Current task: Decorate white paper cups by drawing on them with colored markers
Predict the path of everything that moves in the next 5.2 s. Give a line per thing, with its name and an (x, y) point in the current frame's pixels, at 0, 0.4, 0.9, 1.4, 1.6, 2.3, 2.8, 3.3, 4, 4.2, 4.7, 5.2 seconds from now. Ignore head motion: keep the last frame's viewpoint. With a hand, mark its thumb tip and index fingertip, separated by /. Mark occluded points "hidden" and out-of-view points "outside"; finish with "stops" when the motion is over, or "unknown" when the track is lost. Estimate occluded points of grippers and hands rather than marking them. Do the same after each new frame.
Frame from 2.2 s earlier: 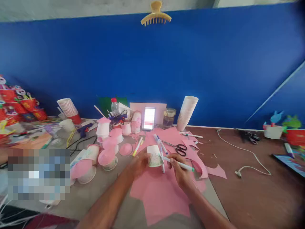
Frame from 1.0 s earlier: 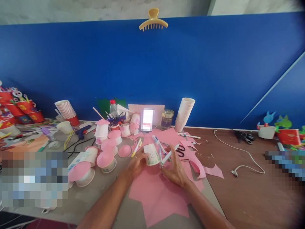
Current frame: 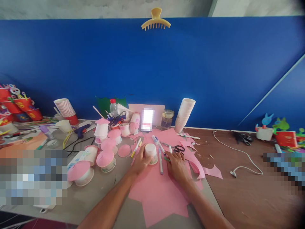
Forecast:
white marker with green end: (171, 150) (176, 151) (174, 153) (169, 157) (172, 158) (182, 160) (180, 160) (181, 162) (173, 167) stops
green marker cap: (166, 158) (168, 153) (165, 155) (160, 161) (156, 158) hidden hidden hidden hidden hidden hidden hidden
left hand: (153, 157)/(151, 146) (150, 155)/(147, 143) (148, 154)/(145, 147) (162, 162)/(160, 161) (159, 158)/(158, 158) (144, 152)/(147, 146) (150, 156)/(144, 141) (149, 152)/(149, 147) (152, 156)/(153, 147) stops
right hand: (170, 159)/(164, 154) (171, 156)/(169, 148) (166, 157)/(167, 150) (162, 163)/(162, 156) (166, 163)/(167, 150) (175, 152)/(172, 149) (173, 153)/(171, 150) (179, 154)/(167, 153) (163, 163)/(161, 162) stops

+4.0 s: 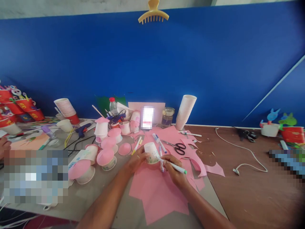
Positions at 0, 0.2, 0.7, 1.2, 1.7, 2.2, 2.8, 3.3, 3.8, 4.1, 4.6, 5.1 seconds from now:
white marker with green end: (173, 165) (173, 165) (172, 166) (173, 166) (173, 167) (174, 165) (176, 164) (174, 164) (174, 165) (174, 165) (174, 164) (180, 159)
right hand: (163, 161)/(161, 160) (163, 161)/(161, 160) (163, 162)/(160, 161) (163, 162)/(160, 162) (162, 162)/(160, 162) (165, 160)/(162, 161) (166, 160)/(163, 161) (166, 160)/(163, 160) (166, 161)/(163, 162) (165, 160)/(162, 161) (166, 161)/(162, 161) (171, 153)/(170, 150)

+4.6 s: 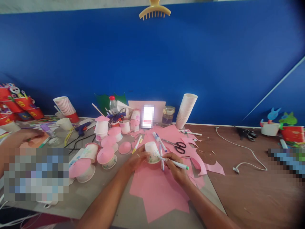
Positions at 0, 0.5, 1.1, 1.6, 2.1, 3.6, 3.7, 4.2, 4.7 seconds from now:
white paper cup with drawings: (152, 153) (152, 152) (152, 152) (150, 147) (151, 148) (149, 146) stops
white marker with green end: (175, 163) (181, 158) (177, 159) (176, 158) (174, 162) (173, 169) (173, 169) (167, 171) (169, 176)
green marker cap: hidden hidden hidden hidden hidden (146, 150) (146, 150) (149, 153) (156, 157)
left hand: (151, 153)/(154, 144) (151, 154)/(153, 148) (150, 151)/(154, 145) (147, 147)/(150, 142) (148, 148)/(151, 144) (148, 149)/(147, 151) (148, 149)/(147, 151) (150, 149)/(150, 153) (157, 155)/(158, 162)
right hand: (166, 159)/(163, 160) (172, 152)/(170, 149) (170, 153)/(169, 148) (169, 155)/(169, 148) (167, 160)/(166, 152) (168, 164)/(165, 159) (167, 165)/(165, 163) (163, 170)/(159, 166) (161, 170)/(154, 169)

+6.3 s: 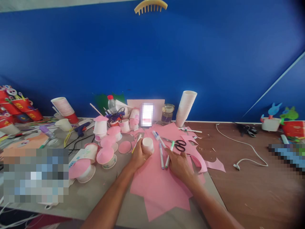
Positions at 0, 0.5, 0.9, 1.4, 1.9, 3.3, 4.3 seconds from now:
white marker with yellow end: (138, 141) (138, 141) (138, 141) (138, 140) (136, 137) (167, 151) hidden
yellow marker cap: (133, 150) (133, 150) (133, 150) hidden hidden (162, 159) (173, 183)
left hand: (151, 152)/(146, 139) (150, 153)/(149, 142) (154, 156)/(153, 145) (135, 147)/(138, 141) (133, 144)/(135, 143) (161, 164)/(163, 165) (178, 178)/(172, 190)
right hand: (175, 162)/(165, 151) (163, 157)/(159, 150) (161, 164)/(160, 163) (161, 163)/(159, 162) (160, 162)/(159, 160) (172, 148)/(172, 156) unknown

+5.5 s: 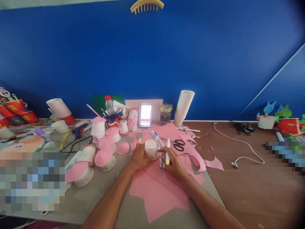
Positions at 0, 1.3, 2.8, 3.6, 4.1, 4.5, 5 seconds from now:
white marker with yellow end: (168, 152) (166, 154) (170, 167) stops
left hand: (153, 158)/(149, 148) (157, 163)/(155, 143) (150, 154)/(149, 147) (150, 156)/(147, 143) stops
right hand: (163, 155)/(159, 151) (161, 161)/(158, 149) (164, 161)/(160, 158) stops

